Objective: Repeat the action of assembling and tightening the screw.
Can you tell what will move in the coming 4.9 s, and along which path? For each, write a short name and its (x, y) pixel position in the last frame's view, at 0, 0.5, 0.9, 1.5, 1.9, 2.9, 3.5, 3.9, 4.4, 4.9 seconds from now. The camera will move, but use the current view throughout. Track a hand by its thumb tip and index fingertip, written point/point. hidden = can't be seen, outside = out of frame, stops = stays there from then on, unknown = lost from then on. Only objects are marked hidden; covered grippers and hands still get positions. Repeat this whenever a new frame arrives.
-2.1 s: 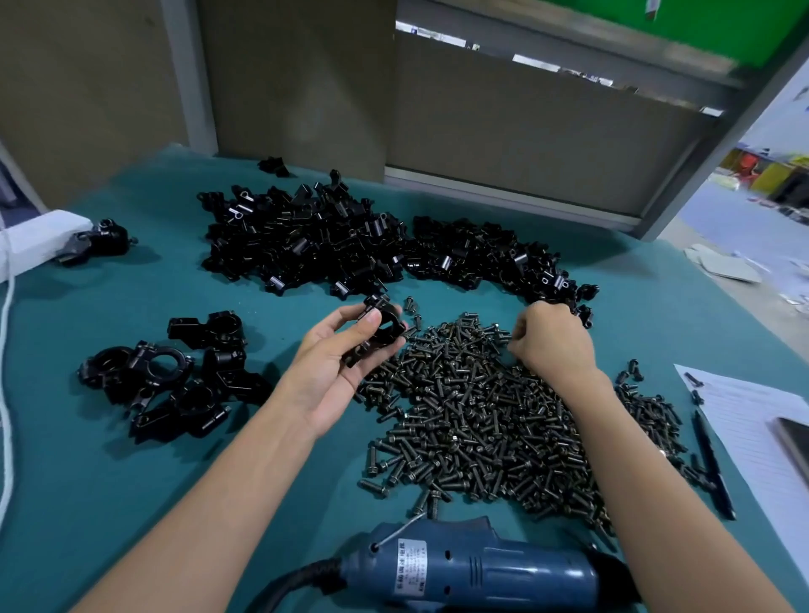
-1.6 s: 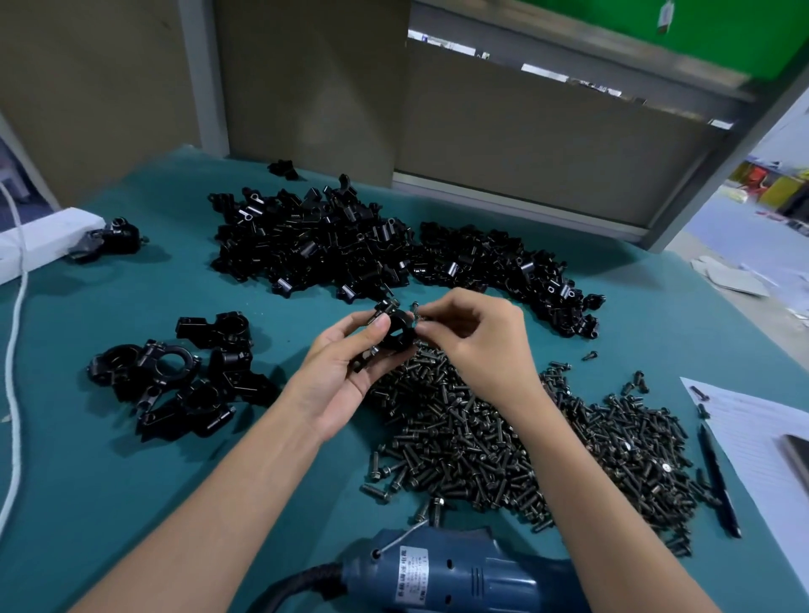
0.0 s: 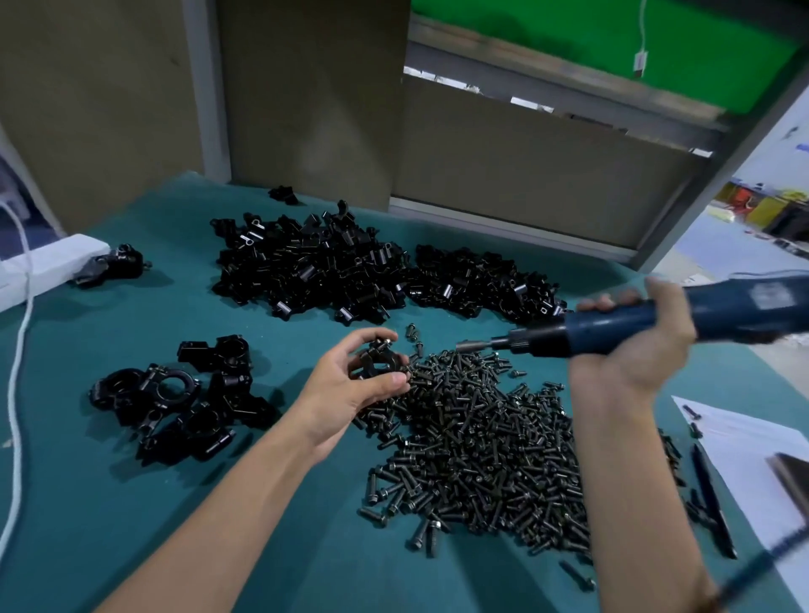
blue electric screwdriver: (683, 316) (582, 289) (574, 288) (570, 289) (569, 288) (625, 267) (605, 274) (600, 279) stops
black ring clamp assembly: (378, 361) (386, 365) (387, 372) (386, 370) (388, 371) (409, 389) (380, 350) (380, 354) stops
left hand: (405, 383)/(398, 338) (408, 393)/(404, 341) (413, 400)/(415, 347) (409, 399)/(410, 351) (412, 401)/(412, 350) (420, 427)/(427, 376) (399, 377)/(392, 333) (404, 382)/(398, 339) (403, 392)/(405, 352) (404, 389)/(404, 349)
right hand: (639, 300)/(651, 305) (545, 258)/(551, 274) (544, 260)/(548, 274) (539, 259)/(543, 274) (537, 262)/(542, 276) (578, 264)/(558, 234) (560, 258)/(565, 244) (564, 265)/(559, 252) (568, 269)/(559, 251) (561, 271)/(556, 257)

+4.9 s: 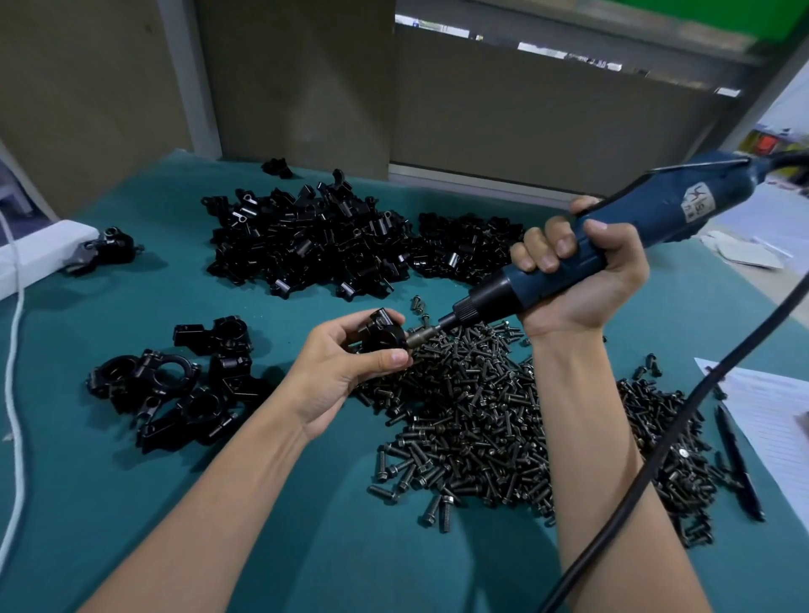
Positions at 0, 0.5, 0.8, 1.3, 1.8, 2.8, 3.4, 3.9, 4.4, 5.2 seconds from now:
blue electric screwdriver: (619, 234) (617, 228) (649, 209) (732, 210) hidden hidden (498, 570) stops
black ring clamp assembly: (380, 334) (382, 334) (399, 361) (311, 313) (295, 325) (266, 348) stops
black clamp body: hidden hidden hidden hidden hidden hidden (377, 338) (399, 343) (394, 346) (398, 339)
black clamp cap: hidden hidden hidden hidden hidden hidden (590, 311) (563, 296) (429, 336) (418, 334)
left hand: (409, 366)/(407, 323) (408, 364)/(410, 326) (422, 378)/(426, 366) (347, 335)/(334, 305) unknown
right hand: (576, 228)/(570, 213) (571, 229)/(564, 213) (599, 219)/(571, 197) (632, 270)/(585, 230) unknown

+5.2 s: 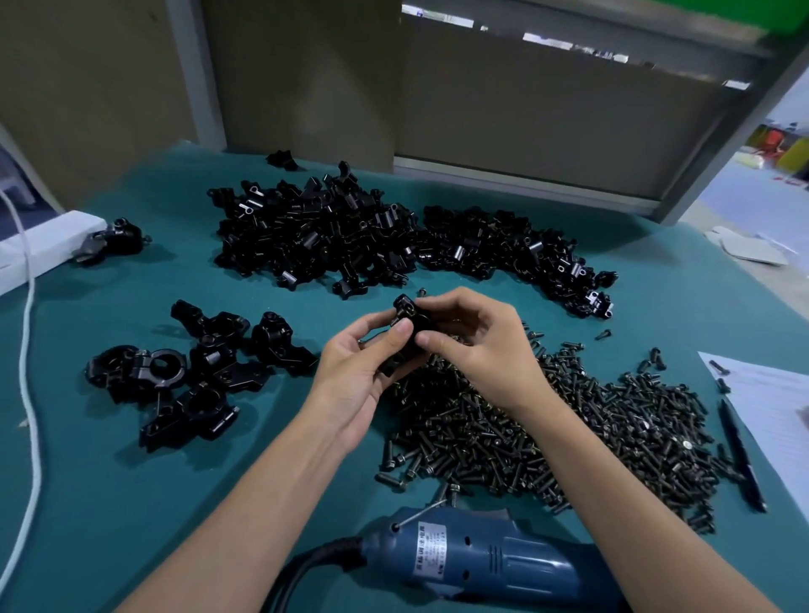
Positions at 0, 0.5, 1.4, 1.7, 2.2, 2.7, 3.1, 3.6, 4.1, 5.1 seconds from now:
black clamp body: (403, 330) (400, 329) (390, 329) (395, 329) (402, 333) (391, 334) (380, 325) (387, 328) (386, 326) (379, 324)
black clamp cap: (423, 325) (421, 325) (409, 327) (413, 328) (419, 335) (409, 332) (400, 317) (406, 324) (405, 325) (399, 320)
dark metal screw: hidden hidden hidden (638, 401) (419, 310) (392, 306) (385, 294) (392, 300) (392, 299) (383, 295)
dark metal screw: hidden hidden hidden hidden hidden hidden hidden (632, 404) (425, 322) (412, 314)
left hand: (408, 322)/(408, 309) (403, 322)/(405, 307) (392, 319)/(395, 316) (394, 318)/(399, 314) (404, 326)/(409, 314) (396, 319)/(399, 309) (383, 306)/(396, 300) (387, 317)/(400, 312) (385, 312)/(401, 310) (379, 307)/(392, 305)
right hand: (417, 337)/(418, 305) (411, 336)/(413, 305) (649, 404)/(644, 400) (637, 400)/(634, 399) (431, 309)/(419, 308) (417, 296)/(400, 298) (491, 318)/(465, 280) (649, 406)/(631, 412) (439, 321)/(427, 319) (473, 327)/(462, 308)

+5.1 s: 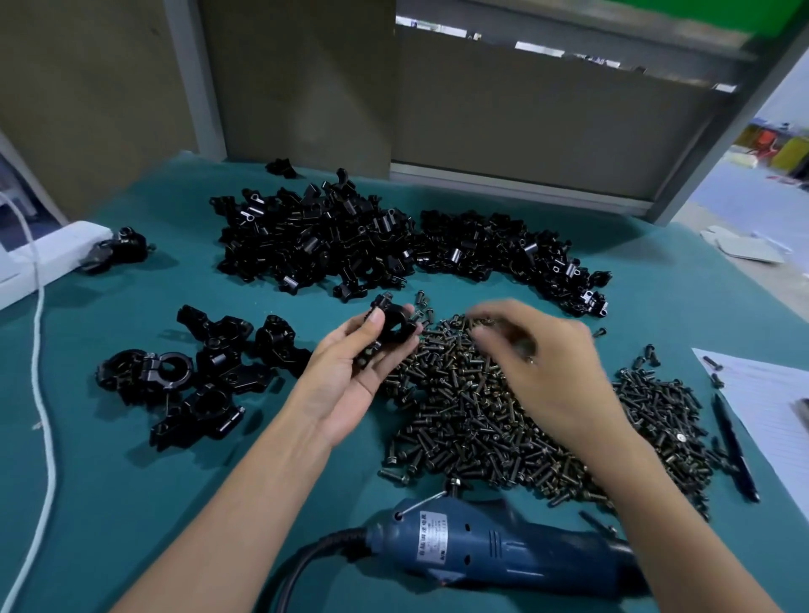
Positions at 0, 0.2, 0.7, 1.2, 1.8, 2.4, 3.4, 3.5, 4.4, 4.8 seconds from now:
blue electric screwdriver: (506, 550) (506, 550) (678, 416) (683, 260) (597, 242) (576, 241) (573, 237) (574, 235) (619, 227) (612, 225)
black clamp body: (383, 327) (385, 334) (370, 331) (381, 344) (393, 356) (391, 358) (392, 356) (395, 362) (381, 338) (382, 343)
black clamp cap: (402, 324) (403, 329) (384, 327) (394, 338) (402, 349) (402, 353) (403, 351) (406, 357) (395, 338) (397, 342)
dark metal screw: (386, 300) (385, 305) (382, 313) (380, 322) (395, 332) (396, 335) (392, 339) (393, 345) hidden hidden
dark metal screw: (415, 317) (416, 322) hidden hidden hidden hidden hidden hidden (413, 336) (413, 351)
left hand: (382, 311)/(395, 309) (387, 320)/(400, 319) (406, 337)/(388, 311) (416, 354)/(400, 327) (428, 372)/(421, 335) (429, 375)/(420, 341) (425, 380)/(419, 345) (428, 385)/(425, 347) (414, 368)/(409, 325) (416, 374)/(416, 336)
right hand: (473, 329)/(463, 310) (453, 580)/(471, 495) (675, 484)/(662, 410) (641, 254)/(663, 257) (554, 213)/(564, 226) (538, 216)/(551, 230) (530, 216)/(543, 227) (532, 216)/(544, 222) (572, 219)/(575, 200) (569, 224)/(565, 204)

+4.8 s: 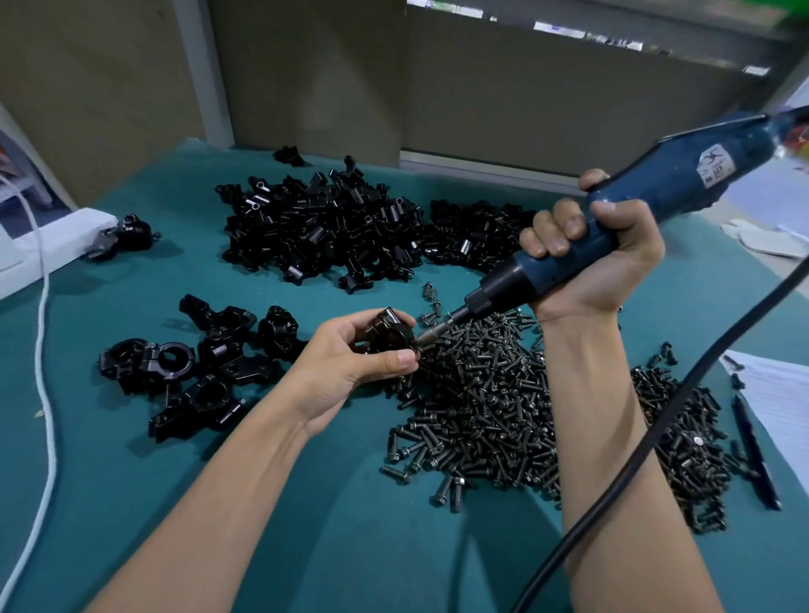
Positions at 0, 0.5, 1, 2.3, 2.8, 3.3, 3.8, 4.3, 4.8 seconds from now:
blue electric screwdriver: (629, 212) (625, 215) (623, 209) hidden hidden (497, 565) stops
black clamp body: (386, 334) (385, 334) (389, 332) (361, 323) (325, 326) (286, 329) stops
black clamp cap: (401, 334) (401, 334) (403, 331) (366, 313) (332, 317) (297, 321) stops
black clamp body: hidden hidden hidden hidden hidden hidden (395, 321) (412, 335) (415, 328)
black clamp cap: hidden hidden hidden hidden hidden hidden (495, 265) (466, 284) (435, 319)
left hand: (418, 367)/(419, 328) (418, 365)/(417, 325) (418, 356)/(421, 327) (379, 318)/(374, 301) unknown

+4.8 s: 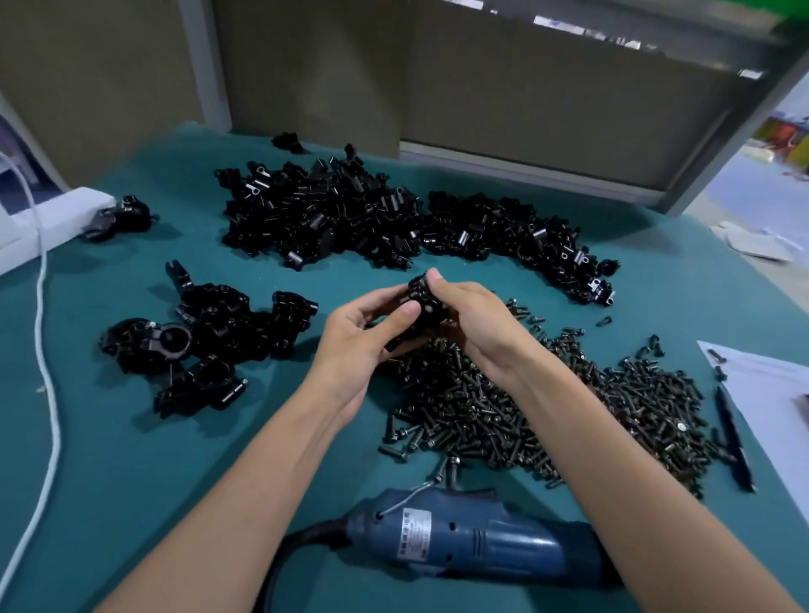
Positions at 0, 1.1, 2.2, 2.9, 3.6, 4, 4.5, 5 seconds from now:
black clamp body: (415, 312) (381, 296) (351, 293) (356, 291) (356, 293) (362, 297) (387, 305) (390, 306)
black clamp cap: (434, 305) (397, 294) (368, 286) (373, 286) (374, 288) (379, 291) (403, 305) (405, 309)
dark metal screw: hidden hidden hidden hidden hidden (420, 319) (410, 281) (404, 285)
left hand: (417, 308)/(417, 286) (380, 290)/(386, 287) (353, 281)/(361, 277) (355, 281)/(366, 276) (353, 277)/(366, 273) (359, 282)/(368, 277) (391, 295)/(394, 288) (398, 299)/(401, 293)
right hand: (425, 270)/(398, 309) (411, 423)/(431, 411) (501, 420)/(472, 417) (519, 395)/(497, 380) (414, 344)/(410, 329) (428, 312)/(415, 311) (424, 280)/(409, 272) (414, 287)/(404, 275)

